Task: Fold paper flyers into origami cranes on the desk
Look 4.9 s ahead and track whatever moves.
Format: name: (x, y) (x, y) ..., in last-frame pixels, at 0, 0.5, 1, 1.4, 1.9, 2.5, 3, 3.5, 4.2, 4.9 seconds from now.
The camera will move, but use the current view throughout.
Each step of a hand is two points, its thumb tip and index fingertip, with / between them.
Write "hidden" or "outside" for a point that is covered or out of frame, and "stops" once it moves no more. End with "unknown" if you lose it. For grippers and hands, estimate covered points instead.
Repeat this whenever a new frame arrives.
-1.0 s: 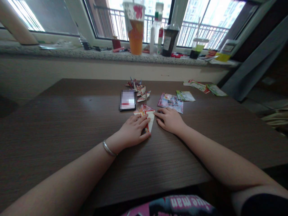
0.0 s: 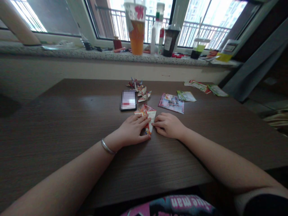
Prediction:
left hand: (151, 136)/(150, 119) (149, 133)/(150, 119) (149, 132)/(149, 118) (147, 127)/(150, 121) (145, 125)/(147, 113) (143, 120)/(145, 111) (140, 116)/(142, 115) (143, 118)/(144, 121) (146, 127)/(153, 125) (146, 128)/(152, 126)
right hand: (156, 127)/(152, 126) (157, 140)/(152, 138) (156, 142)/(151, 141) (156, 129)/(153, 126) (155, 131)/(154, 122) (158, 126)/(155, 118) (160, 123)/(156, 118) (159, 125)/(156, 119) (159, 125)/(155, 113) (159, 127)/(154, 117)

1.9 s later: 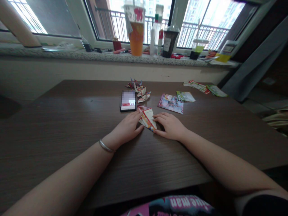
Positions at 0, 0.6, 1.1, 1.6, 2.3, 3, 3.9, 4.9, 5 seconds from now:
left hand: (144, 126)/(146, 113) (143, 121)/(144, 112) (140, 117)/(141, 115) (142, 118)/(143, 122) (145, 127)/(152, 125) (145, 128)/(151, 127) (145, 129)/(156, 124) (141, 126)/(145, 124) (140, 126)/(143, 124)
right hand: (154, 132)/(153, 122) (157, 127)/(154, 119) (159, 124)/(155, 118) (158, 125)/(155, 120) (158, 126)/(154, 114) (158, 128)/(153, 117) (165, 124)/(153, 117) (165, 123)/(158, 120) (165, 122)/(159, 121)

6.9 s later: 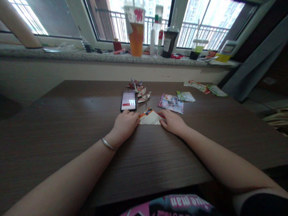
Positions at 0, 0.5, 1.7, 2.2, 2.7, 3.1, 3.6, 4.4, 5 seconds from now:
left hand: (139, 119)/(139, 117) (137, 119)/(138, 116) (139, 117)/(141, 117) (141, 121)/(145, 122) (144, 126)/(148, 126) (144, 129)/(146, 128) (142, 130)/(147, 130) (149, 133)/(146, 132) (147, 124)/(146, 125)
right hand: (161, 120)/(158, 115) (164, 120)/(159, 113) (165, 117)/(162, 117) (162, 123)/(160, 124) (159, 125)/(153, 126) (157, 128)/(155, 128) (159, 127)/(156, 129) (156, 128)/(155, 130) (156, 128)/(153, 124)

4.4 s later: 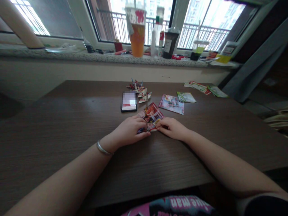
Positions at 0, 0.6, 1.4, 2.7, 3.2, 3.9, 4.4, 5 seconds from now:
left hand: (150, 134)/(147, 132) (148, 125)/(147, 126) (145, 126)/(143, 129) (142, 125)/(142, 127) (144, 128)/(147, 126) (148, 130)/(151, 124) (147, 130)/(149, 122) (150, 133)/(154, 122)
right hand: (157, 129)/(156, 131) (157, 129)/(154, 125) (159, 129)/(156, 129) (158, 130)/(153, 128) (158, 127)/(154, 125) (158, 127)/(156, 125) (159, 126)/(155, 124) (159, 124)/(158, 122)

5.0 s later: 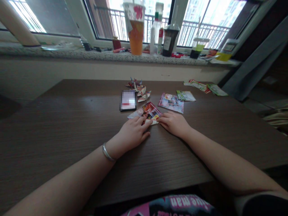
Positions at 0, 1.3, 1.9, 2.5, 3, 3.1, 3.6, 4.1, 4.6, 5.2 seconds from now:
left hand: (150, 132)/(153, 121) (152, 136)/(155, 124) (152, 135)/(155, 124) (153, 136)/(153, 127) (152, 136)/(153, 127) (152, 135)/(153, 126) (152, 135)/(154, 126) (152, 135)/(153, 126) (152, 135)/(155, 125) (150, 133)/(151, 127)
right hand: (159, 123)/(157, 122) (158, 126)/(156, 126) (157, 126)/(155, 124) (163, 123)/(161, 124) (167, 122)/(165, 123) (168, 122)/(167, 124) (172, 121)/(170, 123) (173, 119)/(172, 120) (160, 126)/(156, 125) (161, 125)/(158, 125)

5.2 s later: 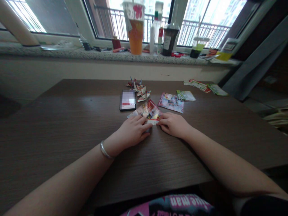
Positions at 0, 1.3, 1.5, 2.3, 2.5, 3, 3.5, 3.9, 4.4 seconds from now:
colorful creased flyer square: (148, 114) (148, 116) (149, 116) (150, 117) (152, 119) (151, 121) (152, 125) (151, 123) (152, 121)
left hand: (149, 133)/(151, 127) (132, 130)/(140, 134) (133, 129)/(140, 133) (143, 128)/(145, 128) (141, 128)/(147, 127) (145, 129)/(146, 129) (148, 135)/(154, 129) (144, 130)/(150, 126) (147, 132)/(148, 124)
right hand: (160, 125)/(157, 125) (162, 126)/(159, 126) (162, 126)/(159, 126) (165, 117)/(160, 115) (166, 115)/(162, 108) (164, 117)/(159, 112) (165, 118)/(159, 114) (163, 121)/(157, 117) (161, 126)/(156, 122)

